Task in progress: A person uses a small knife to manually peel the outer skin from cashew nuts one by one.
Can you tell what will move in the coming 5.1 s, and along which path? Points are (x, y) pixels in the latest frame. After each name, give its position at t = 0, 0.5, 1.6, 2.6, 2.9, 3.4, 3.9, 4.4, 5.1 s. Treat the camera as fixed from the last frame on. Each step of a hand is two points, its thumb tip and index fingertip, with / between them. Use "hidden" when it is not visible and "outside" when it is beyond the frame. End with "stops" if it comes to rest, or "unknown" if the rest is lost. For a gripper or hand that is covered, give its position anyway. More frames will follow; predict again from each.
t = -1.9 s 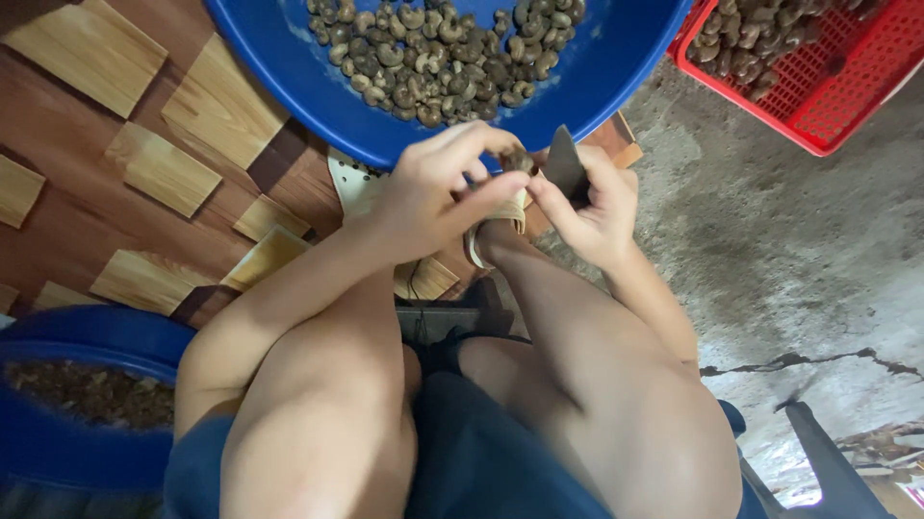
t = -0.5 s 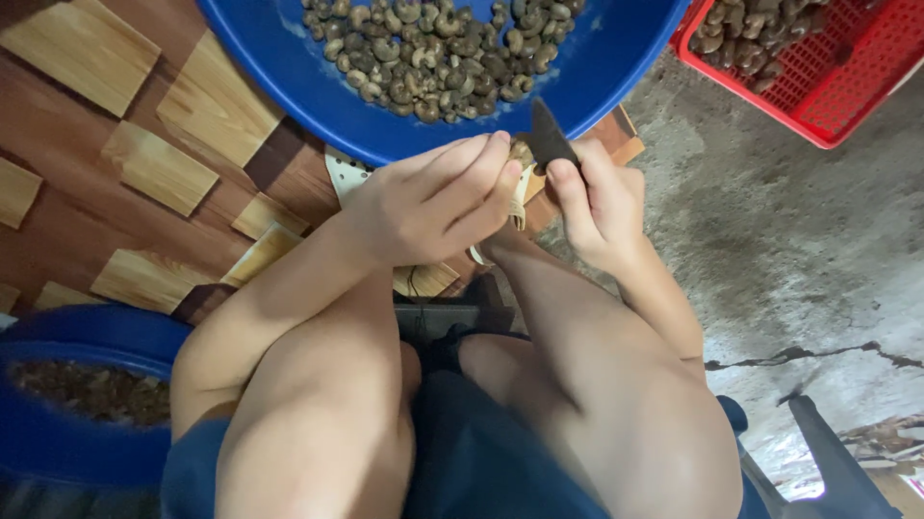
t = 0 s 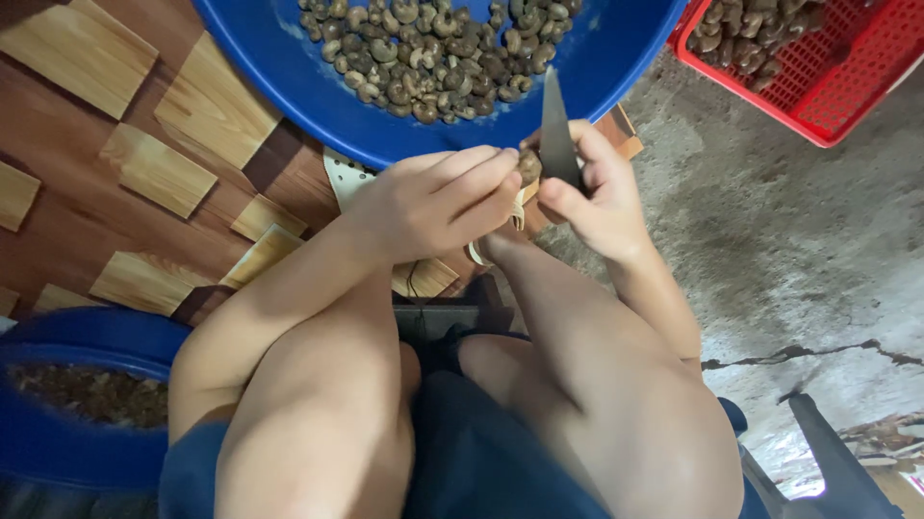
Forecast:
small knife: (557, 141) (790, 34) (520, 8) (512, 110) (521, 112) (530, 134) (535, 129) (541, 120) (552, 107)
large brown cashew nut: hidden hidden hidden (487, 103) (487, 115) (499, 133) (509, 134) (505, 120) (509, 144)
left hand: (515, 191)/(519, 181) (483, 147)/(472, 122) (426, 106)/(405, 71) (479, 120)/(494, 94) (487, 140)/(478, 109) (503, 149)/(498, 120) (503, 166)/(506, 120) (499, 164)/(502, 125) (486, 168)/(486, 141)
right hand: (539, 185)/(538, 141) (758, 31)/(740, 59) (538, 31)/outside (523, 136)/(504, 81) (528, 123)/(533, 117) (534, 150)/(534, 135) (542, 145)/(541, 132) (542, 140)/(544, 122) (565, 121)/(565, 119)

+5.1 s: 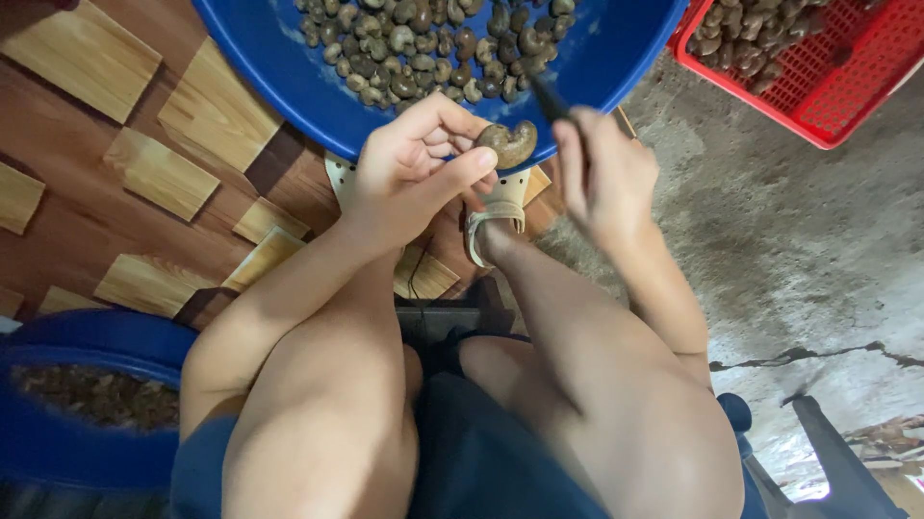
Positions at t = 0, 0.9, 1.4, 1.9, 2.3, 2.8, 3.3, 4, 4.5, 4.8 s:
small knife: (552, 105) (536, 160) (542, 130) (544, 130) (542, 136) (560, 178) (537, 153) (572, 107) (563, 95) (568, 113)
large brown cashew nut: (508, 143) (519, 139) (499, 134) (492, 131) (503, 144) (511, 146) (502, 129) (523, 126) (521, 123) (542, 140)
left hand: (484, 166)/(484, 139) (508, 159)/(487, 110) (501, 169)/(502, 147) (480, 150)/(492, 175) (496, 165)/(484, 201) (503, 154)/(515, 175) (500, 153)/(485, 126) (507, 157)/(501, 128) (509, 151)/(507, 129) (523, 159)/(527, 144)
right hand: (565, 120)/(565, 117) (541, 164)/(536, 151) (555, 150)/(547, 130) (557, 146)/(550, 126) (548, 152)/(540, 137) (511, 177)/(537, 135) (540, 166)/(543, 148) (572, 128)/(572, 109) (558, 125)/(558, 136) (583, 130)/(538, 110)

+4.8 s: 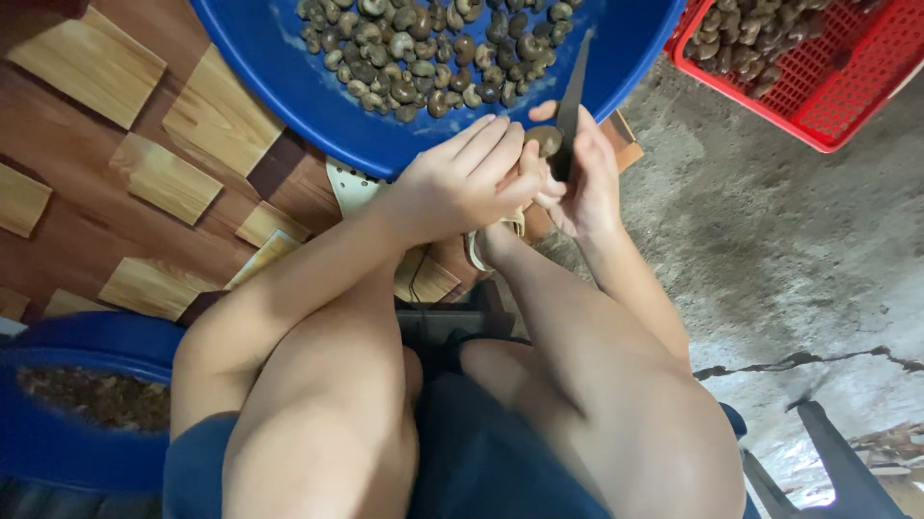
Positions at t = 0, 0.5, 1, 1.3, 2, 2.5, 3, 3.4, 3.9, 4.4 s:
small knife: (569, 115) (786, 52) (545, 50) (521, 93) (557, 107) (544, 118) (574, 121) (536, 145) (577, 114) (559, 132)
pale greenish cashew nut: hidden hidden (468, 45) (497, 90) (522, 111) (513, 109) (526, 130) (524, 124) (525, 137) (522, 145)
left hand: (525, 160)/(529, 145) (377, 5)/outside (459, 62)/(461, 24) (498, 115)/(489, 85) (513, 134)/(508, 109) (503, 135)/(499, 111) (504, 140)/(516, 118) (503, 144)/(503, 103) (509, 171)/(525, 110) (510, 179)/(520, 97)
right hand: (584, 132)/(539, 113) (833, 18)/outside (554, 80)/(544, 66) (529, 120)/(534, 75) (560, 131)/(571, 87) (549, 141)/(557, 92) (576, 145)/(584, 99) (546, 161)/(550, 116) (578, 135)/(578, 92) (568, 147)/(569, 105)

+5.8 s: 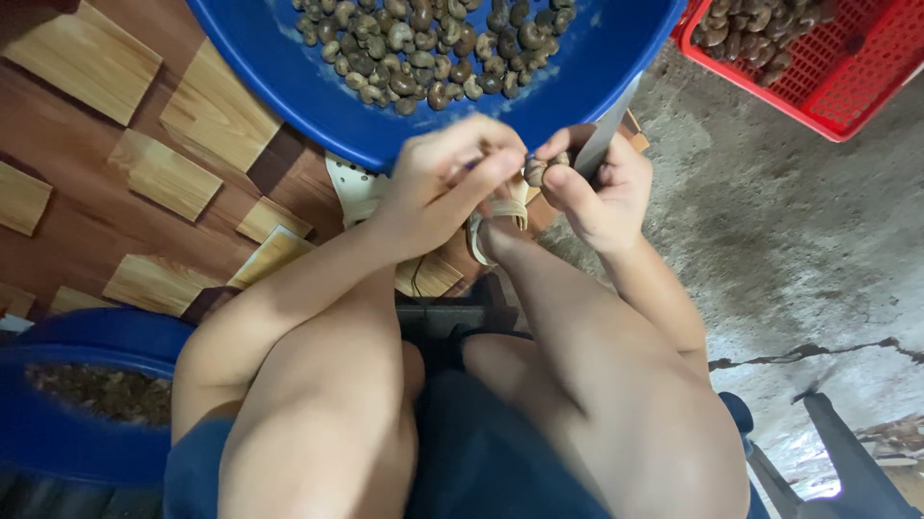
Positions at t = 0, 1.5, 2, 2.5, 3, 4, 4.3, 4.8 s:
small knife: (601, 137) (556, 118) (546, 110) (569, 95) (805, 21) (617, 63) (569, 104) (577, 120)
pale greenish cashew nut: (543, 170) (524, 123) (518, 113) (522, 115) hidden hidden hidden hidden
pale tan cashew nut: hidden hidden hidden hidden hidden hidden (524, 107) (542, 131)
left hand: (512, 155)/(526, 153) (515, 158)/(507, 125) (508, 140)/(504, 111) (511, 146)/(503, 120) (492, 82)/(492, 48) (472, 44)/(469, 28) (519, 115)/(523, 95) (526, 151)/(538, 120)
right hand: (551, 168)/(550, 146) (562, 141)/(566, 120) (553, 136)/(553, 116) (571, 127)/(571, 107) (766, 24)/(763, 25) (594, 85)/(587, 70) (528, 137)/(543, 88) (553, 130)/(557, 97)

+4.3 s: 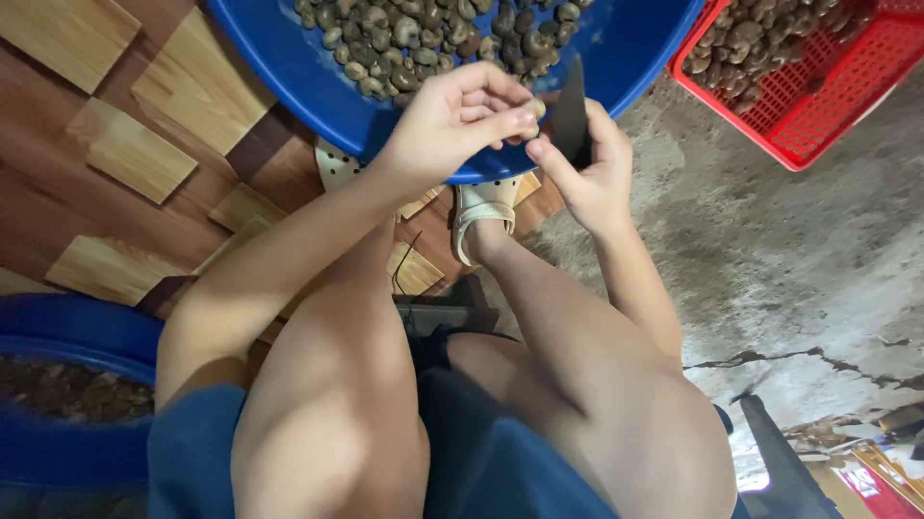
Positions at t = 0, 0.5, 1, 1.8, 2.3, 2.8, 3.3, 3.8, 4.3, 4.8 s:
small knife: (570, 118) (578, 134) (569, 135) (571, 145) (572, 156) (605, 178) (612, 174) (581, 180) (572, 185) (590, 197)
pale tan cashew nut: (530, 117) (544, 142) (541, 134) (549, 147) (554, 136) (553, 147) (548, 187) (553, 157) (550, 159) (557, 185)
left hand: (526, 124)/(529, 105) (530, 159)/(541, 131) (537, 164)/(539, 122) (541, 174)/(552, 138) (535, 161)/(552, 137) (534, 152)/(558, 156) (550, 200)/(530, 194) (545, 180)/(536, 163) (529, 169)/(535, 198) (543, 186)/(518, 211)
right hand: (528, 146)/(547, 100) (555, 142)/(562, 110) (574, 150)/(569, 144) (578, 158)/(575, 151) (576, 157)/(575, 148) (568, 181)/(607, 126) (562, 180)/(567, 167) (575, 190)/(574, 170) (565, 198)/(556, 181) (550, 194)/(559, 164)

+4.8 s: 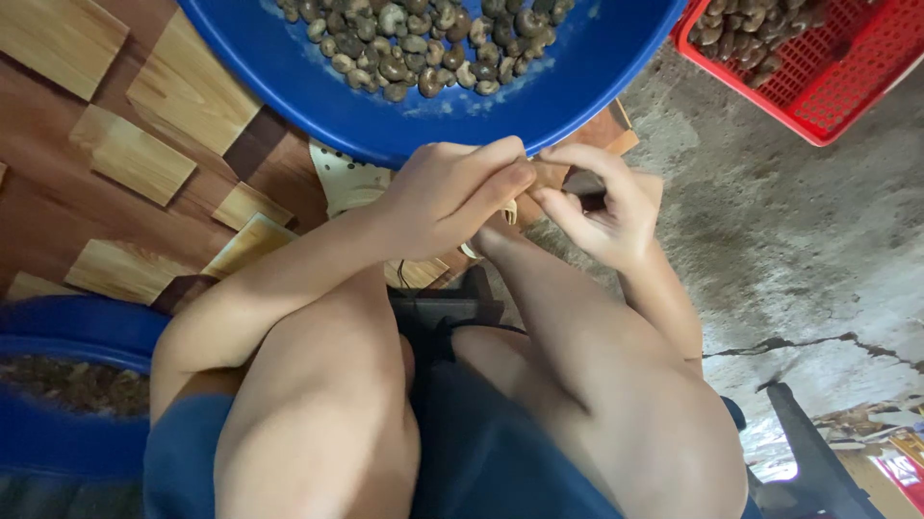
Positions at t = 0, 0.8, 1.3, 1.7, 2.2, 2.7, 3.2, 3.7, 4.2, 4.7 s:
small knife: (583, 183) (600, 170) (580, 135) (570, 150) (577, 160) (576, 182) (616, 162) (809, 44) (788, 36) (635, 59)
pale tan cashew nut: (544, 173) (537, 161) (536, 145) (544, 133) (551, 150) (552, 162) (566, 171) hidden hidden hidden
left hand: (524, 176)/(502, 203) (533, 189)/(546, 144) (522, 157)/(524, 126) (524, 156)/(534, 138) (531, 163)/(515, 154) (528, 168)/(520, 163) (544, 181)/(528, 174) (438, 57)/(448, 56) (342, 24)/(338, 19) (340, 92)/(339, 91)
right hand: (542, 182)/(549, 150) (558, 168)/(567, 143) (587, 153)/(587, 134) (581, 164)/(576, 148) (586, 170)/(586, 154) (579, 182)/(570, 177) (601, 176)/(600, 141) (771, 33)/(773, 22) (792, 28)/(781, 0) (595, 78)/(599, 57)

